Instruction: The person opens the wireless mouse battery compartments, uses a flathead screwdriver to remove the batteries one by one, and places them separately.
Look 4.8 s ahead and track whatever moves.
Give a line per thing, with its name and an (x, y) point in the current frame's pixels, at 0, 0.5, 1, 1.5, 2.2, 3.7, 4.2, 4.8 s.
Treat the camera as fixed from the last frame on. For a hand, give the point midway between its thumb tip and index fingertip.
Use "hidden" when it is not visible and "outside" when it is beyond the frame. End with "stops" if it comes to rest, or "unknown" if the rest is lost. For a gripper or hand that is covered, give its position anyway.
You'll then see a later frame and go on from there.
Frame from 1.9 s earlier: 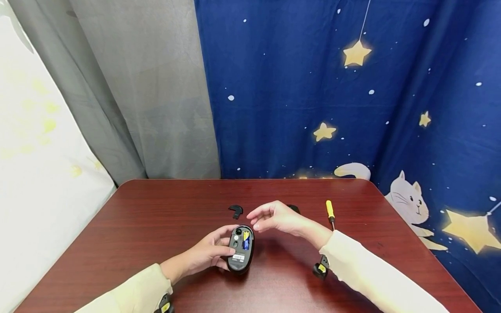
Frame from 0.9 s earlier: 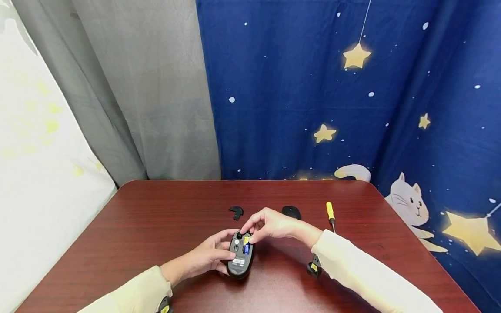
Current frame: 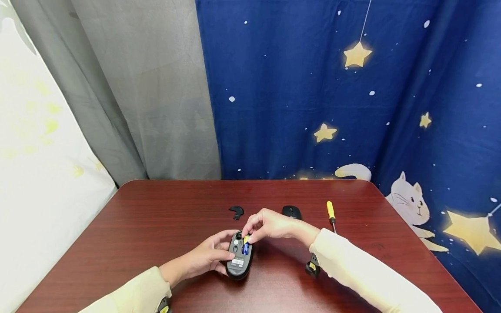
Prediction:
gray wireless mouse: (240, 255) (238, 254) (235, 255) (234, 256) (230, 255) (205, 227) (198, 218) (201, 215)
blue and yellow battery: (246, 245) (246, 232) (248, 217) (245, 219) (237, 228) (236, 235) stops
left hand: (234, 246) (232, 245) (228, 245) (228, 247) (223, 246) (196, 220) (192, 214) (195, 216)
right hand: (241, 241) (242, 225) (242, 210) (240, 211) (232, 224) (231, 230) stops

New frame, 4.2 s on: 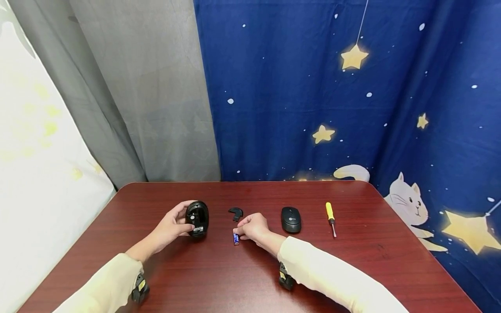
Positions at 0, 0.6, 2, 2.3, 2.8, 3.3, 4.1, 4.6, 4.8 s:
gray wireless mouse: (197, 220) (200, 217) (204, 227) stops
left hand: (191, 216) (194, 218) (199, 233) (198, 233) (196, 234) (196, 235) (192, 232) (194, 218) (203, 217)
right hand: (230, 231) (230, 231) (230, 231) (230, 231) (230, 232) (230, 231) (232, 230) (238, 219) (243, 217)

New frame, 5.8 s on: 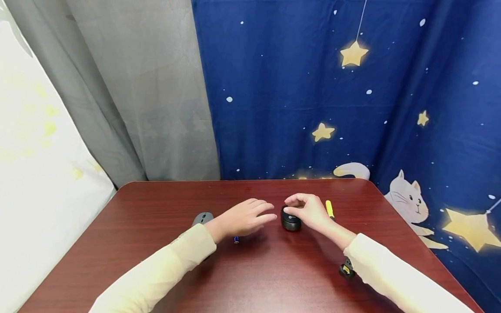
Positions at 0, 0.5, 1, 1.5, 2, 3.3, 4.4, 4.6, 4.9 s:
left hand: (266, 219) (274, 223) (276, 226) (279, 225) (280, 224) (284, 221) (283, 216) (281, 212) (280, 208)
right hand: (280, 207) (293, 219) (295, 224) (295, 224) (293, 224) (294, 223) (293, 219) (292, 215) (290, 211)

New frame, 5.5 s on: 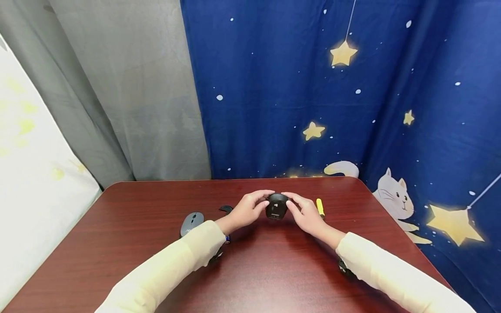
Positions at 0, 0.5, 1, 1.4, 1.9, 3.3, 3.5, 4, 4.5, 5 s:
black wireless mouse: (276, 206) (273, 210) (269, 219) (266, 225) (264, 231) (260, 234) (259, 234) (259, 235) (259, 238) (258, 240)
black curved battery cover: hidden (275, 199) (271, 206) (269, 212) (267, 217) (263, 219) (263, 219) (262, 217) (266, 205) (270, 195)
left hand: (267, 198) (264, 200) (258, 207) (257, 215) (257, 224) (252, 228) (251, 228) (250, 230) stops
right hand: (280, 199) (276, 198) (271, 204) (269, 210) (265, 215) (257, 223) (257, 222) (258, 218) (263, 207) (269, 194)

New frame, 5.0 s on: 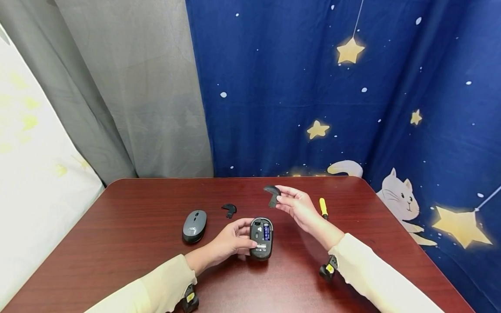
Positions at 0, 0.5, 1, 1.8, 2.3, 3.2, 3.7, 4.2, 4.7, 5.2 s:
black curved battery cover: (273, 194) (273, 189) (271, 196) (266, 204) stops
right hand: (272, 193) (275, 188) (271, 195) (265, 202) (263, 204) (263, 205) (266, 199) (290, 187) (318, 192) (322, 202)

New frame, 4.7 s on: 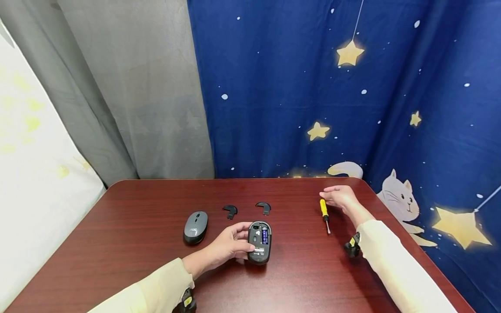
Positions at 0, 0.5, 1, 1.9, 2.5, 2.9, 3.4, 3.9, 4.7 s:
yellow-handled screwdriver: (325, 215) (325, 215) (325, 214) (328, 214) (327, 204) (320, 200) (305, 199) (290, 194) (277, 201)
right hand: (318, 193) (322, 203) (320, 207) (322, 207) (321, 195) (312, 190) (299, 188) (286, 184) (271, 193)

